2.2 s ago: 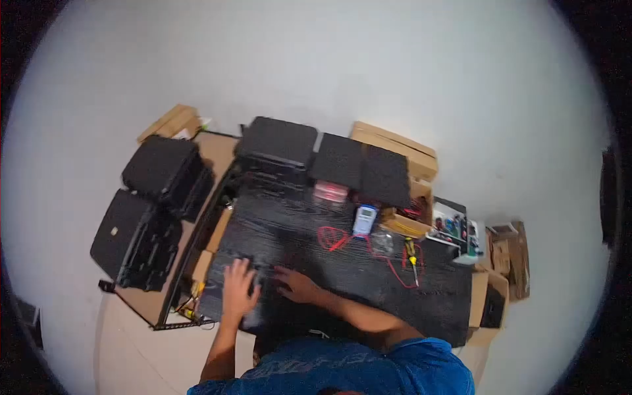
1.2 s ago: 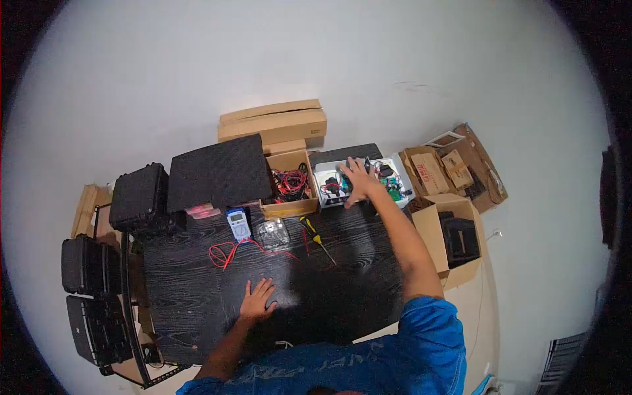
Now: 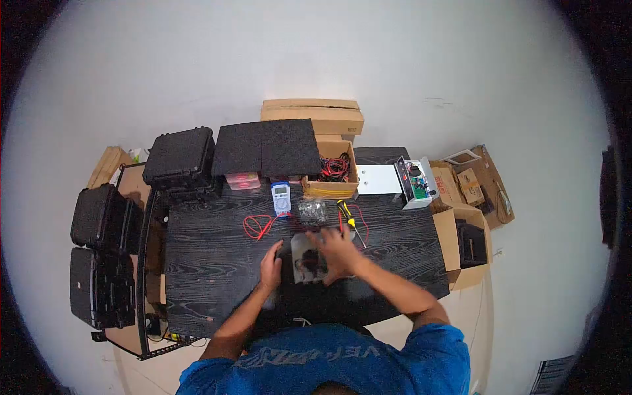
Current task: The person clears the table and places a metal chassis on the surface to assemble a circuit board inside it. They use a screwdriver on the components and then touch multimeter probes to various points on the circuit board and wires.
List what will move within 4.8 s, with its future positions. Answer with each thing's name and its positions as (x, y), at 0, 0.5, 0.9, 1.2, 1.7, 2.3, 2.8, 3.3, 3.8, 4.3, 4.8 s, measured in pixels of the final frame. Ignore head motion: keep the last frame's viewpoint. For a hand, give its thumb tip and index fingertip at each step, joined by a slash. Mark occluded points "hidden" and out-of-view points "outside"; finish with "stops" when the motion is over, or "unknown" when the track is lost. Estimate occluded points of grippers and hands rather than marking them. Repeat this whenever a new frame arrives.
open metal chassis with green circuit board: (318, 258) (304, 276) stops
white metal cover: (378, 179) (378, 179) (378, 179) (378, 178) (380, 191) (380, 216) stops
left hand: (281, 257)/(280, 242) (280, 260)/(281, 255) (277, 261)/(278, 256) (277, 260)/(280, 254) (278, 262)/(279, 257) (278, 261)/(279, 255) (287, 256)/(285, 253) (285, 255)/(284, 249) (284, 259)/(281, 255) stops
right hand: (330, 282)/(311, 233) (304, 299)/(288, 256) (354, 208)/(357, 191) (377, 193)/(374, 174) (376, 207)/(372, 190) (372, 235)/(370, 216) (318, 207)/(318, 206) (310, 208)/(311, 205) (284, 258)/(282, 256) (291, 249)/(290, 247) (321, 209)/(322, 206)

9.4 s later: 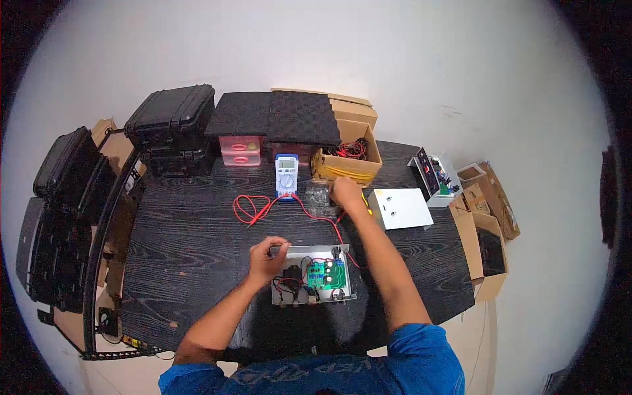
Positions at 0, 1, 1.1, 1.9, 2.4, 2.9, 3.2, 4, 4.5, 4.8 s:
left hand: (286, 245)/(284, 241) (286, 245)/(284, 242) (286, 245)/(284, 242) (286, 245)/(283, 241) (286, 245)/(283, 241) (299, 231)/(300, 225) (303, 232)/(302, 227) (304, 245)/(299, 235) (298, 257)/(303, 248) (289, 267)/(294, 261)
right hand: (334, 190)/(338, 188) (332, 201)/(330, 200) (334, 198)/(333, 196) (330, 204)/(329, 201) (332, 197)/(335, 199) (313, 227)/(310, 222) (312, 230)/(308, 225) (308, 240)/(304, 236) (307, 251)/(301, 250) (320, 258)/(318, 249)

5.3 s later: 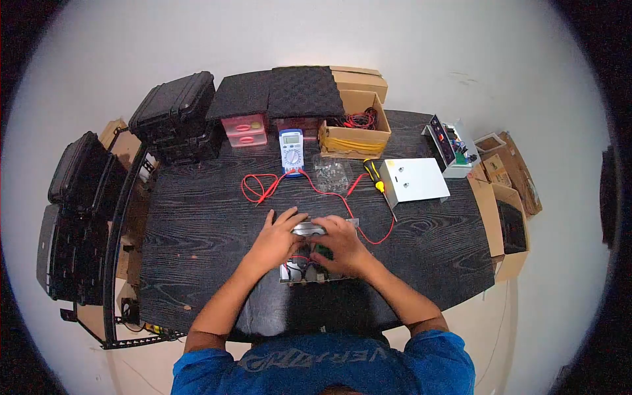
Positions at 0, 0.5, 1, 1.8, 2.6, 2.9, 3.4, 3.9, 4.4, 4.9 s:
open metal chassis with green circuit board: (320, 252) (319, 253) (320, 252) (314, 251) (298, 239) (296, 240) (297, 239) (298, 239) (312, 206) (308, 203)
left hand: (299, 245)/(300, 240) (292, 261)/(293, 248) (295, 264)/(296, 247) (287, 252)/(288, 234) (294, 284)/(302, 270) (323, 276)/(321, 267) (310, 276)/(318, 267) (315, 273)/(322, 261) (312, 247)/(318, 227) (309, 243)/(313, 227)
right hand: (315, 257)/(313, 241) (308, 268)/(308, 245) (309, 267)/(308, 246) (324, 285)/(306, 248) (302, 224)/(294, 197) (286, 227)/(279, 206) (333, 212)/(330, 200) (341, 209)/(339, 195) (302, 250)/(312, 215) (306, 246)/(318, 227)

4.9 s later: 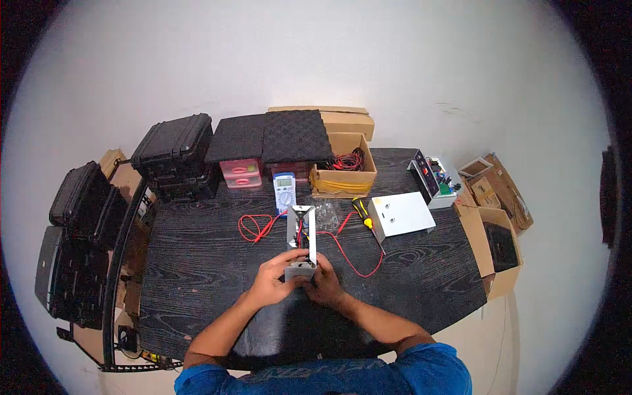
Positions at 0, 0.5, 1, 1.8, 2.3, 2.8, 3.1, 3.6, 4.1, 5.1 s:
left hand: (303, 278)/(306, 264) (299, 272)/(295, 266) (301, 263)/(311, 251) (307, 272)/(313, 254) stops
right hand: (301, 281)/(311, 263) (302, 282)/(309, 265) (303, 286)/(309, 267) (302, 285)/(308, 266) (304, 289)/(310, 265) (319, 203)/(319, 201) (319, 201)/(321, 203) (317, 207)/(319, 205) (317, 243)/(321, 238) (313, 259)/(319, 248)

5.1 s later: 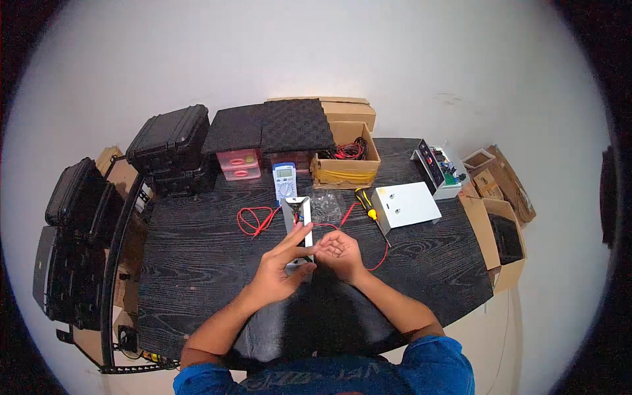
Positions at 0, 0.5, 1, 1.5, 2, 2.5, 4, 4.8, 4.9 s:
open metal chassis with green circuit board: (298, 235) (299, 235) (298, 235) (298, 235) (299, 235) (316, 238) (297, 265) stops
left hand: (312, 267)/(314, 249) (312, 267)/(314, 248) (312, 266)/(314, 249) (312, 267)/(313, 248) (310, 265)/(316, 248) (306, 281)/(289, 198) (301, 295)/(312, 234) (308, 240)/(311, 227) (306, 238)/(310, 229)
right hand: (316, 254)/(322, 242) (315, 258)/(317, 255) (315, 259)/(316, 254) (316, 259)/(315, 253) (315, 253)/(316, 250) (334, 233)/(330, 238) (324, 205)/(328, 197) (313, 231)/(311, 227) (313, 233)/(311, 229)

